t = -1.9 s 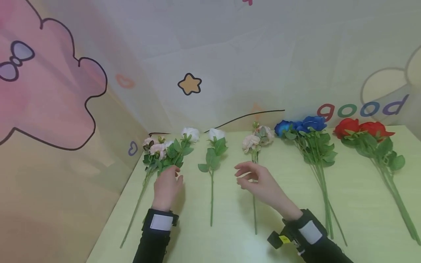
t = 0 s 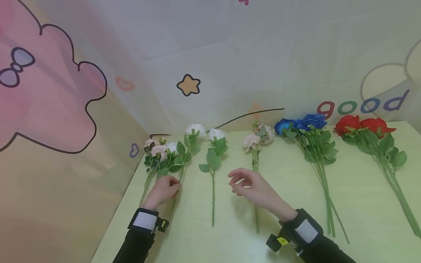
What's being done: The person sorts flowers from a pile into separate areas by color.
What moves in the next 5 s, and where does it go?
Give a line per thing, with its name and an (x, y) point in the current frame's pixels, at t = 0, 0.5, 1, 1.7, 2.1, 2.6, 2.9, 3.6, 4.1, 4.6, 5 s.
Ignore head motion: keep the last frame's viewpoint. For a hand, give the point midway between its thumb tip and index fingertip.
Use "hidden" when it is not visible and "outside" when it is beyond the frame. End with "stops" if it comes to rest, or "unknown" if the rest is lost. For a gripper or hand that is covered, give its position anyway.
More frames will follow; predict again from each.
white rose: (185, 164) (199, 161) (206, 167) (207, 166) stops
left hand: (185, 182) (204, 179) (213, 187) (215, 183) (216, 182) (216, 180) (215, 182) (210, 177) (197, 177) (167, 179) (148, 188)
right hand: (233, 178) (238, 178) (242, 177) (249, 182) (251, 189) (251, 190) (250, 190) (245, 175) (237, 176) (228, 178) (219, 180)

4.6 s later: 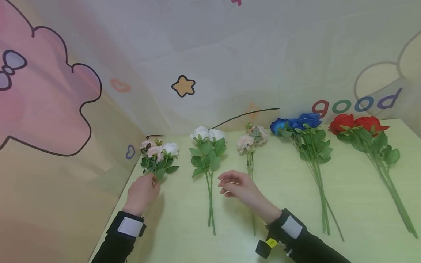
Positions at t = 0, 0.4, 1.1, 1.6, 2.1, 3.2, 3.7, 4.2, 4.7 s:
leafy pink flower sprig: (147, 170) (147, 170) (143, 180) (147, 179) (145, 168) (211, 160) (237, 160) (252, 165) (253, 165)
left hand: (164, 180) (144, 190) (144, 197) (153, 193) (155, 184) (217, 180) (243, 180) (260, 180) (259, 183)
right hand: (223, 178) (215, 180) (211, 184) (214, 186) (218, 184) (247, 169) (263, 164) (269, 160) (270, 159)

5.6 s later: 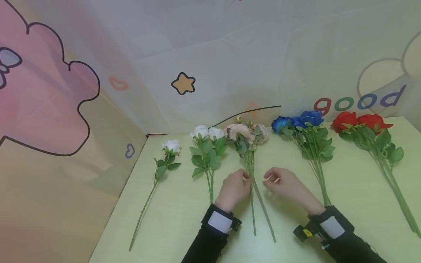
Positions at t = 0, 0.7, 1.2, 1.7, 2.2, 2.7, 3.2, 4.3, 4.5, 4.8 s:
leafy pink flower sprig: (251, 172) (253, 169) (258, 162) (259, 163) (261, 164) (259, 169) (262, 166) stops
left hand: (250, 176) (249, 188) (248, 189) (251, 190) (246, 187) (250, 186) (244, 175) (192, 177) (180, 177) (162, 180)
right hand: (263, 178) (260, 189) (260, 188) (259, 187) (258, 187) (257, 188) (264, 173) (230, 168) (222, 172) (213, 175)

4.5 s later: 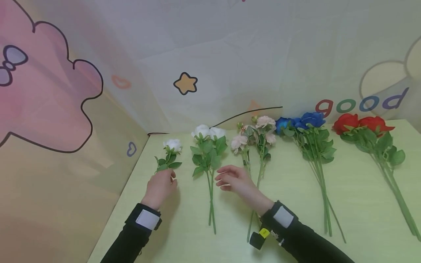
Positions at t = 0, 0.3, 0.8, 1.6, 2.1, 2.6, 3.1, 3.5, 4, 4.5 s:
white rose: (162, 168) (162, 168) (157, 181) (161, 180) (174, 169) (201, 161) (210, 171) stops
left hand: (180, 176) (163, 178) (161, 184) (168, 182) (182, 173) (208, 167) (215, 176) (216, 177) (213, 173) (211, 170)
right hand: (222, 171) (213, 174) (210, 175) (218, 176) (235, 168) (252, 165) (255, 164) (256, 163) (258, 162) (265, 165)

